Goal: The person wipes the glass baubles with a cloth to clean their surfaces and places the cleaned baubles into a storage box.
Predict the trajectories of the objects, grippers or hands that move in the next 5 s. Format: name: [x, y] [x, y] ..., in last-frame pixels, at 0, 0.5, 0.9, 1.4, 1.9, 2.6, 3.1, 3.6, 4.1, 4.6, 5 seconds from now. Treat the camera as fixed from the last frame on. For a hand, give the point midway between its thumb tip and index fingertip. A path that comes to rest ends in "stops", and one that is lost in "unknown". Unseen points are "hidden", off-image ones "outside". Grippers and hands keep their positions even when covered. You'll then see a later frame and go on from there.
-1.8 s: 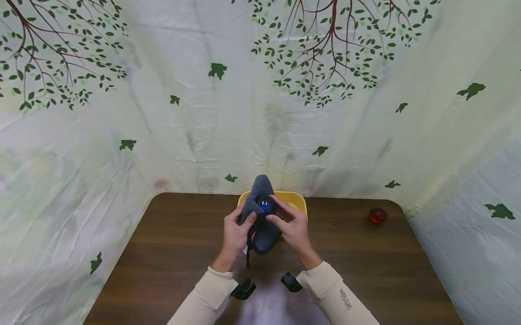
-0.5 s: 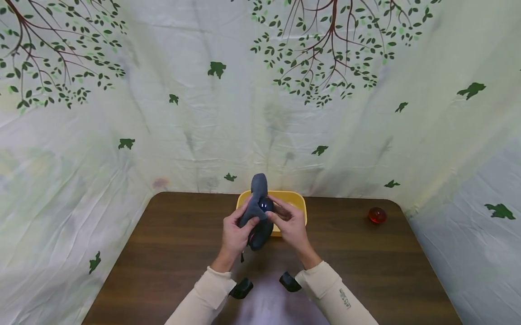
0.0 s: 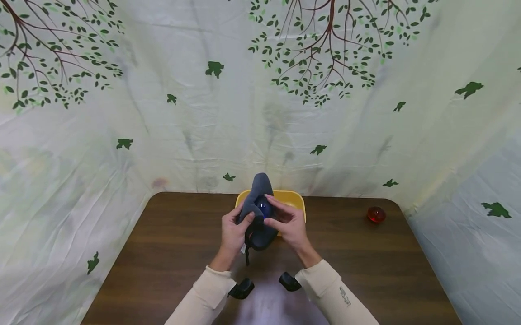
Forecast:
dark grey cloth: [256, 212] [257, 213] [257, 211] [255, 211] [243, 209] [241, 209] stops
blue glass bauble: [264, 207] [269, 205] [268, 208] [272, 208] [282, 213] [281, 221] [267, 222] stops
left hand: [246, 204] [249, 207] [251, 210] [246, 205] [232, 202] [229, 202] stops
right hand: [259, 208] [262, 205] [261, 202] [266, 203] [277, 209] [272, 218] [278, 215] [286, 214] [334, 211] [375, 208] [370, 214]

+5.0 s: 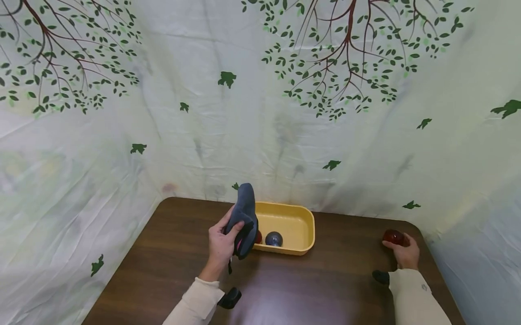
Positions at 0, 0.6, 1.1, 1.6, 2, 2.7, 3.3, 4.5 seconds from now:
dark grey cloth: [244, 219] [242, 221] [244, 221] [248, 222] [253, 220] [257, 216] stops
red glass bauble: [393, 238] [393, 240] [387, 246] [358, 235] [319, 229] [271, 220] [266, 219] [268, 216]
left hand: [234, 212] [232, 213] [233, 213] [238, 213] [242, 211] [247, 210] stops
right hand: [389, 235] [389, 238] [381, 241] [352, 230] [314, 223] [267, 216] [260, 216] [260, 213]

